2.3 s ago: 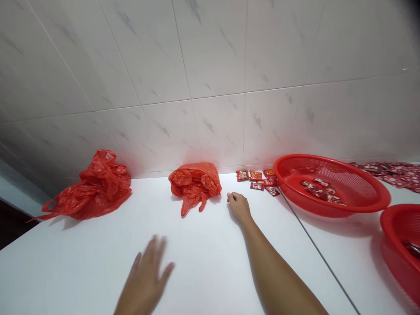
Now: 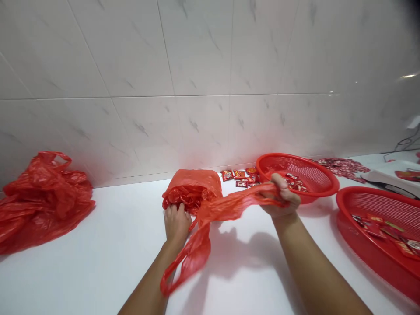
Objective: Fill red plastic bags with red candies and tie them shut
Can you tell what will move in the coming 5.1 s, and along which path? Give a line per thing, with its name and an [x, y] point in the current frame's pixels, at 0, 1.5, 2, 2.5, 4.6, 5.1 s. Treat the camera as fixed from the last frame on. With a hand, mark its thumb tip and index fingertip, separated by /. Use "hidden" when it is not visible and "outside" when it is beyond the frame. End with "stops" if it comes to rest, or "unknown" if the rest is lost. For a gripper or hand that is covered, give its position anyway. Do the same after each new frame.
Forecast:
red plastic bag: [220, 210] [226, 220] [233, 199] [236, 206] [230, 217] [227, 219]
left hand: [184, 212]/[186, 207] [216, 220]/[211, 204] [208, 214]/[209, 215] [204, 215]/[205, 225] [207, 214]/[200, 206] [199, 220]/[200, 200]
right hand: [278, 190]/[276, 189] [264, 235]/[263, 237] [263, 204]/[259, 203] [279, 195]/[271, 189] [236, 243]/[231, 237] [235, 216]/[226, 212]

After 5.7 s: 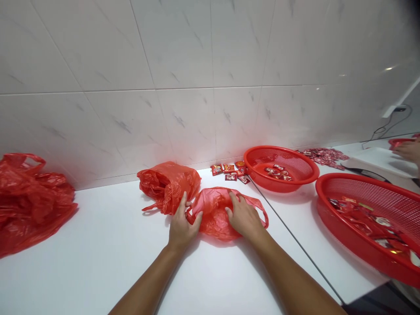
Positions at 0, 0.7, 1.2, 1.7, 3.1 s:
left hand: [198, 211]/[184, 191] [207, 225]/[206, 207] [209, 229]/[203, 212] [210, 231]/[207, 217] [213, 222]/[214, 212]
right hand: [228, 208]/[229, 192] [224, 227]/[227, 197] [221, 210]/[217, 203] [220, 228]/[222, 201] [219, 207]/[217, 207]

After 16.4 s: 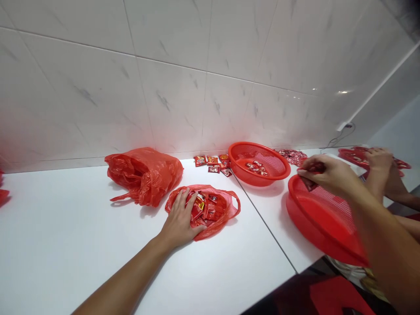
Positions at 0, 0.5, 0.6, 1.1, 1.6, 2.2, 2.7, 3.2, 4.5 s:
red plastic bag: [205, 213] [200, 214] [199, 213] [202, 210] [204, 210] [203, 211] [198, 211] [206, 220] [210, 226]
handful of red candies: [312, 173] [197, 204] [196, 205] [197, 205] [202, 204] [202, 204] [202, 204] [206, 211] hidden
left hand: [202, 225]/[197, 193] [200, 224]/[189, 192] [197, 221]/[188, 191] [201, 216]/[188, 188] [196, 211]/[187, 189] [193, 208]/[188, 191] [168, 192]/[166, 187] [190, 207]/[179, 188] [202, 185]/[200, 186]
right hand: [297, 168]/[304, 171] [198, 204]/[195, 203] [196, 212]/[194, 209] [199, 203]/[199, 194] [234, 178]/[243, 168] [250, 173]/[258, 169] [231, 181]/[228, 189] [237, 182]/[240, 167] [198, 171]/[208, 191]

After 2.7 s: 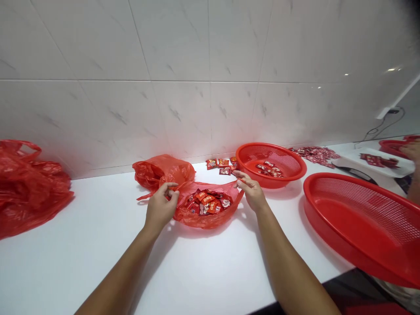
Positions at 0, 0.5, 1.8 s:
red plastic bag: [206, 208] [211, 216] [209, 220]
left hand: [179, 191]/[178, 187] [196, 204]/[187, 188] [203, 184]/[202, 185]
right hand: [236, 181]/[234, 188] [240, 182]/[244, 167] [198, 171]/[209, 190]

